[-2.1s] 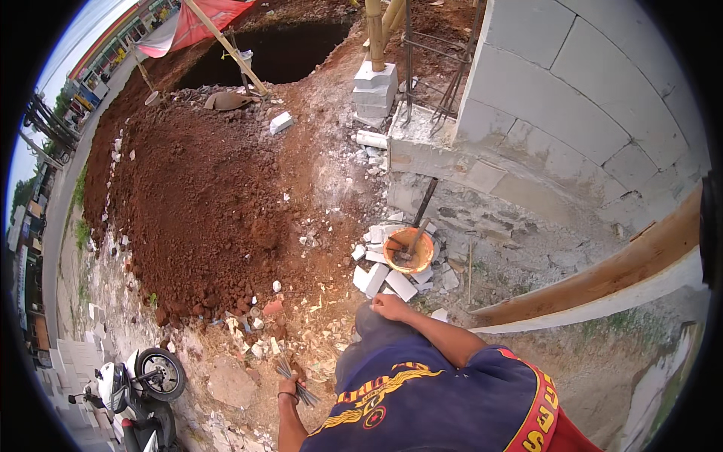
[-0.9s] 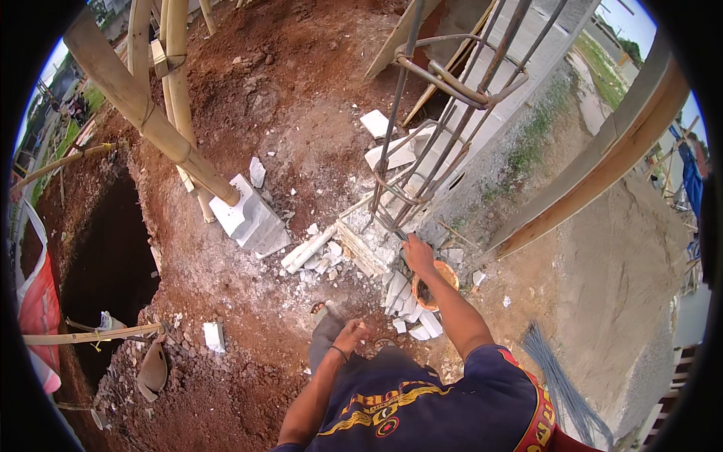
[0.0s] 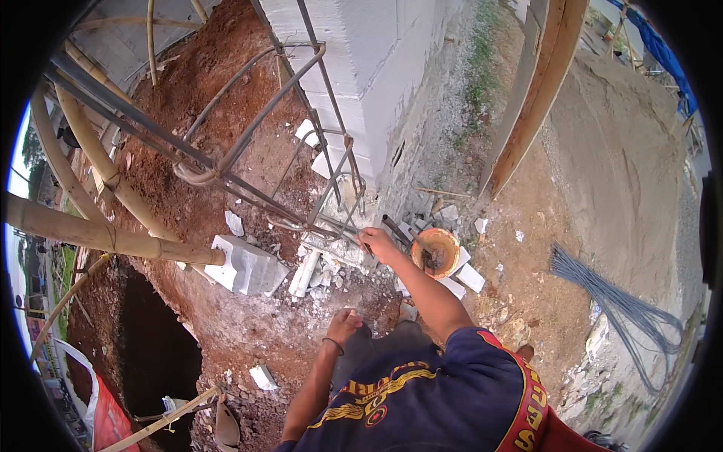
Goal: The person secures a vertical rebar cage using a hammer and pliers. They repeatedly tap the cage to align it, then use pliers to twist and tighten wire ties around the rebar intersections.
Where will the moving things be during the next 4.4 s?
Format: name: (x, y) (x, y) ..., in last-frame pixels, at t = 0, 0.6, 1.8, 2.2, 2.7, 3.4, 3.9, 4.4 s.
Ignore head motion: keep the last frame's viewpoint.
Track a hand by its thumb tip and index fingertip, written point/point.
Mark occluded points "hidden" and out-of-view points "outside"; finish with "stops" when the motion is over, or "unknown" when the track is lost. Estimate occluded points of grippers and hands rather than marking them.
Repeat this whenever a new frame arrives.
wooden-handled hatchet hammer: (426, 247) (426, 247) (422, 238) (428, 249) (448, 246) (413, 268) (390, 302) (387, 315)
left hand: (354, 313)/(356, 315) (363, 326)/(363, 328) (330, 347)/(327, 347) (324, 346)/(320, 348) (315, 315)/(313, 316) (223, 170)/(231, 174) unknown
right hand: (356, 235)/(354, 238) (357, 231)/(353, 226) (419, 231)/(416, 233) (425, 249)/(428, 251) (452, 258)/(449, 260) (386, 280)/(388, 281) (364, 316)/(366, 317) (365, 326)/(365, 331)

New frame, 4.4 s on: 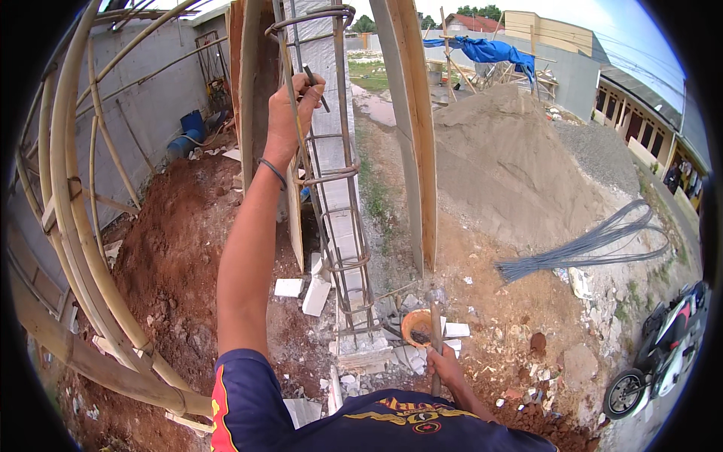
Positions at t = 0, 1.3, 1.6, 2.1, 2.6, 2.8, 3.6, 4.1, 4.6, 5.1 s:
wooden-handled hatchet hammer: (436, 328) (415, 135) (385, 128) (389, 136) (393, 149) (391, 149) (384, 157) (405, 175) (385, 167) (385, 167)
short steel rod: (316, 89) (345, 112) (343, 114) (343, 117) (343, 127) (341, 127) (339, 134) (345, 134) stops
left hand: (322, 87)/(321, 85) (343, 116)/(345, 111) (346, 119)/(347, 114) (346, 119)/(349, 114) (348, 134)/(345, 129) (348, 132)/(346, 128) (347, 141)/(344, 134) (348, 139)/(349, 135) (346, 141)/(349, 137) (334, 137)/(351, 130)
right hand: (429, 348)/(431, 353) (403, 186)/(420, 163) (391, 175)/(407, 142) (394, 179)/(412, 143) (395, 196)/(410, 160) (392, 198)/(407, 165) (390, 202)/(404, 170) (395, 209)/(415, 177) (394, 208)/(409, 177) (387, 201)/(403, 178)

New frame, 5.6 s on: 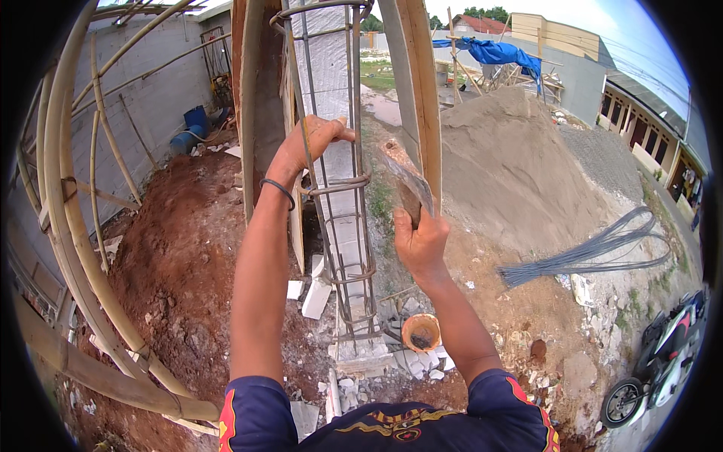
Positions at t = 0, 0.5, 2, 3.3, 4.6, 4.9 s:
wooden-handled hatchet hammer: (407, 183) (402, 184) (403, 193) (397, 175) (410, 202) (389, 175)
left hand: (337, 127)/(350, 134) (345, 132)/(355, 136) (288, 101)/(323, 115) (327, 124)/(353, 145) stops
right hand: (395, 209)/(413, 187) (398, 207)/(414, 185) (356, 218)/(382, 199) (397, 195)/(407, 178) (398, 188)/(414, 173) (392, 188)/(411, 177)

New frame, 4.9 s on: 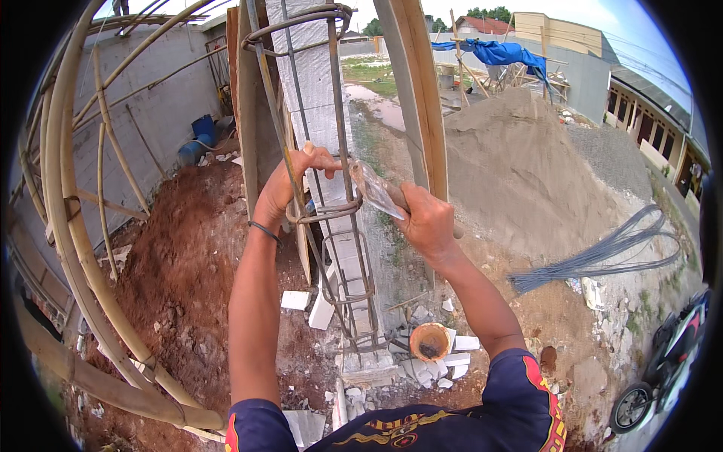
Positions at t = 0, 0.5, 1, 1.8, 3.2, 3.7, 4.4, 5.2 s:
wooden-handled hatchet hammer: (384, 193) (407, 221) (432, 231) (397, 189) (380, 186) (425, 201) (448, 393) (451, 437)
left hand: (310, 143)/(340, 164) (310, 143)/(340, 169) (310, 139)/(342, 167) (307, 137)/(342, 164) (312, 141)/(339, 168) (296, 131)/(330, 155) (340, 394)/(338, 397) (345, 360)/(345, 358)
right hand: (387, 207)/(407, 194) (394, 215)/(407, 197) (400, 212)/(414, 195) (393, 199)/(407, 189) (386, 195)/(402, 188) (408, 215)/(409, 205) (440, 406)/(449, 405) (445, 446)/(455, 447)

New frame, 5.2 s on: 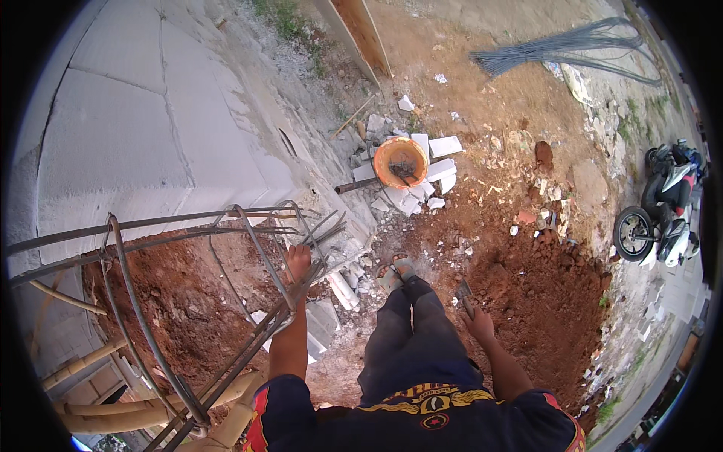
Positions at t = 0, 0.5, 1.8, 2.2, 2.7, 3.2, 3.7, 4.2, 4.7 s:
wooden-handled hatchet hammer: (465, 301) (459, 284) (331, 205) (347, 241) (332, 196) (323, 195) (369, 220) (411, 174) (163, 176)
left hand: (307, 254)/(306, 252) (301, 300)/(300, 292) unknown
right hand: (463, 317)/(473, 312) (455, 296)/(461, 278) (329, 264)/(338, 261) (338, 313)/(348, 274) (318, 274)/(331, 233) (309, 258)/(321, 258) (343, 284)/(354, 283) (381, 237)/(391, 241) (199, 329)/(221, 301)

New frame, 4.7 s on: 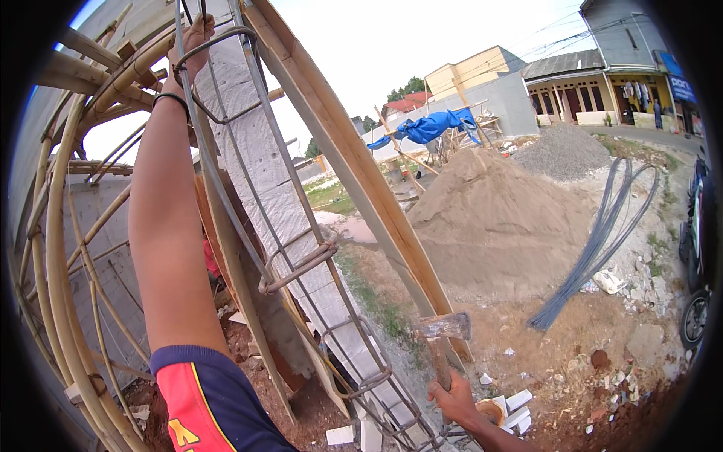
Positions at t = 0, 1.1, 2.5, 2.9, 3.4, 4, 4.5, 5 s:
wooden-handled hatchet hammer: (441, 348) (410, 363) (409, 365) (411, 368) (446, 299) outside hidden hidden
short steel rod: (203, 11) (196, 19) (189, 2) stops
left hand: (212, 22)/(209, 25) (200, 28)/(204, 27) (200, 13)/(195, 17) stops
right hand: (429, 385)/(432, 387) (395, 390)/(404, 378) (394, 392)/(400, 372) (397, 393)/(403, 372) (422, 336)/(442, 324) outside outside outside

